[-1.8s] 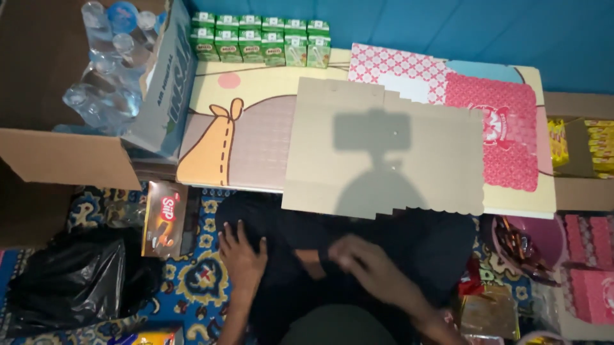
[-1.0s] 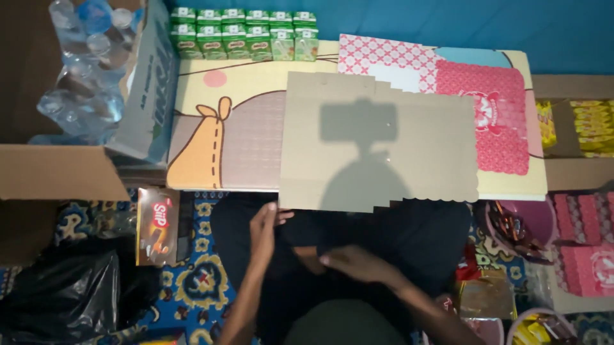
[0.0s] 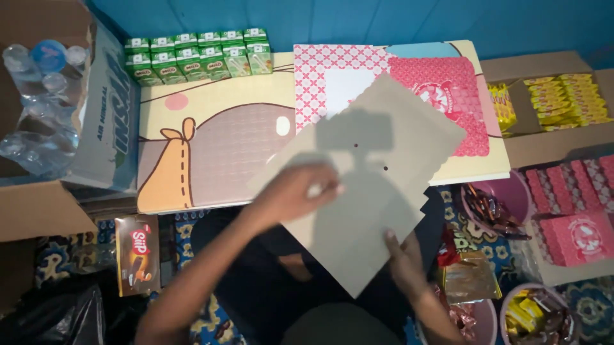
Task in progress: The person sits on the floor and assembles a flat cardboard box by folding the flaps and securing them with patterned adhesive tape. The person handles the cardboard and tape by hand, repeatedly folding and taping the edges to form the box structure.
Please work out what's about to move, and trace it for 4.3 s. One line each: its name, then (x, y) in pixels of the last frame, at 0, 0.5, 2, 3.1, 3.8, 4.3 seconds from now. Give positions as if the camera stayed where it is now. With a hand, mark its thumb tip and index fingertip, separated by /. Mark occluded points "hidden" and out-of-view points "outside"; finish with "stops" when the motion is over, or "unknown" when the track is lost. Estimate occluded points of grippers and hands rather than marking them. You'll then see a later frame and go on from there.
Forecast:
flat cardboard box blank with plain brown inner side: (359, 180) (359, 184) (274, 142) (290, 138) stops
left hand: (337, 193)/(333, 189) (385, 148)/(407, 124) (268, 144)/(252, 118) (293, 142)/(264, 115) (292, 142)/(263, 114) (295, 145)/(284, 127)
right hand: (388, 231)/(387, 216) (420, 215)/(412, 200) (365, 183)/(367, 163) (329, 130)/(339, 99) (328, 130)/(338, 101) (398, 136)/(380, 142)

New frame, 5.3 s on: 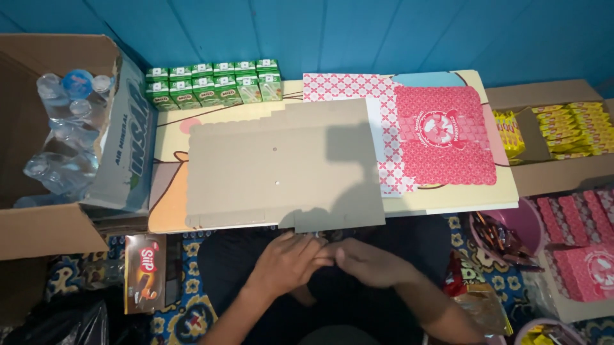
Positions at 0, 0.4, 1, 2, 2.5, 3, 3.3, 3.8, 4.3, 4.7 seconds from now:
left hand: (327, 261)/(316, 249) (321, 278)/(329, 252) (312, 243)/(307, 247) (323, 224)/(311, 184) (338, 232)/(329, 192) (343, 230)/(343, 199) (346, 230)/(343, 200) (351, 216)/(347, 180) (351, 218)/(347, 171) (351, 216)/(344, 172)
right hand: (336, 255)/(319, 266) (338, 285)/(315, 273) (371, 207)/(390, 218) (340, 168)/(343, 144) (370, 193)/(369, 170) (370, 225)/(365, 198) (373, 214)/(366, 191) (370, 225)/(365, 190) (356, 186)/(359, 163) (344, 176)/(348, 151)

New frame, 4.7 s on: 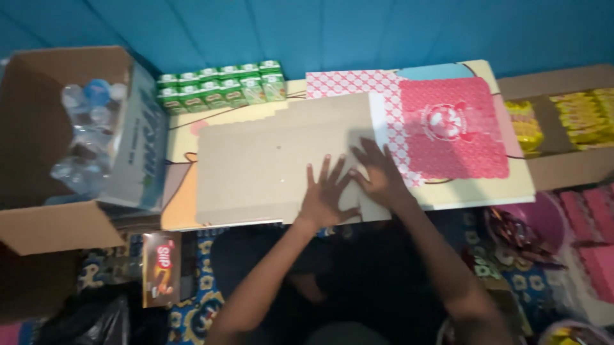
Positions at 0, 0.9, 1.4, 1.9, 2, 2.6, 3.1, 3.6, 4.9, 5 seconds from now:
left hand: (360, 214)/(351, 170) (352, 228)/(344, 179) (341, 227)/(339, 186) (341, 227)/(339, 189) (341, 228)/(339, 189) (343, 230)/(339, 190) (341, 200)/(338, 176) (336, 183)/(331, 157) stops
right hand: (351, 173)/(355, 148) (351, 171)/(355, 144) (351, 169)/(356, 142) (352, 171)/(355, 144) (352, 172)/(355, 144) (351, 175)/(356, 147) (348, 184)/(354, 158) (354, 183)/(358, 160) (473, 167)/(500, 157) (479, 165)/(506, 154)

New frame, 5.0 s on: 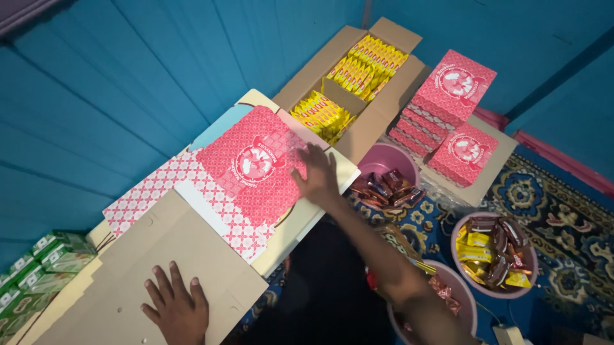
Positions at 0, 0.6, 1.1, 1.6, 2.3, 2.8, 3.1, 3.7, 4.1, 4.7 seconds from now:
left hand: (196, 281)/(172, 264) (197, 281)/(173, 264) (197, 283)/(173, 266) (195, 284)/(171, 267) (196, 281)/(171, 265) (171, 288)/(152, 277) (142, 336)/(125, 323) outside outside outside
right hand: (293, 169)/(303, 146) (370, 92)/(386, 66) (372, 93)/(380, 64) (371, 99)/(375, 69) (332, 140)/(333, 126) (250, 239)/(240, 215) (215, 265)/(199, 241) (227, 251)/(214, 225) (220, 253)/(205, 227) (219, 252)/(205, 226)

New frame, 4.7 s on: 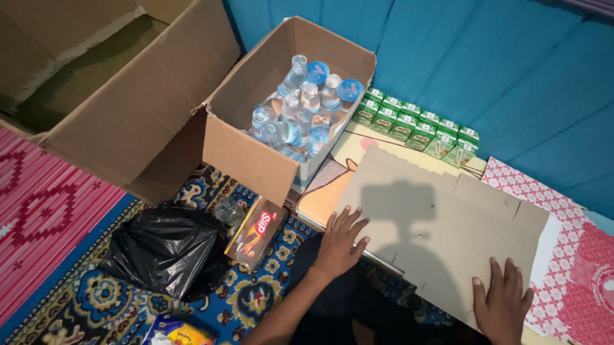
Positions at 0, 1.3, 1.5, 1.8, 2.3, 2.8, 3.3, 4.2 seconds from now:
left hand: (367, 239)/(367, 219) (480, 283)/(489, 253) (481, 273)/(488, 241) (486, 267)/(493, 233) (494, 273)/(494, 231) stops
right hand: (475, 280)/(495, 260) (502, 314)/(514, 298) (479, 327)/(504, 296) (478, 330)/(498, 296) (487, 326)/(494, 298) (495, 296)/(501, 279) (501, 317)/(504, 304) (494, 291)/(508, 283)

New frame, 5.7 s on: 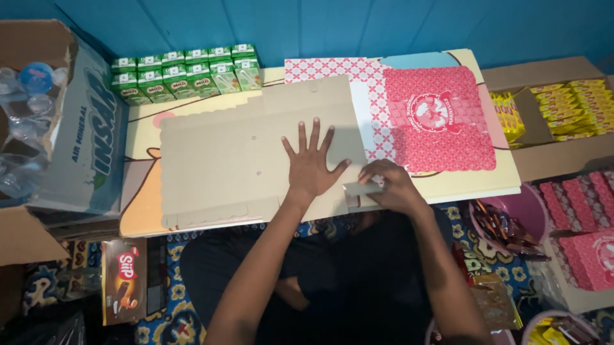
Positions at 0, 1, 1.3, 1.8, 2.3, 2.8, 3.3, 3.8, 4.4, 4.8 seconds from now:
left hand: (350, 163)/(330, 127) (349, 164)/(330, 127) (346, 166)/(330, 127) (345, 157)/(328, 129) (363, 207)/(359, 182) (351, 188)/(354, 178) (353, 197)/(357, 187) (353, 177)/(351, 163) (352, 184)/(351, 166) (351, 155)/(332, 123)
right hand: (362, 189)/(363, 178) (361, 185)/(363, 174) (359, 182)/(364, 170) (366, 198)/(367, 180) (367, 217)/(385, 190) stops

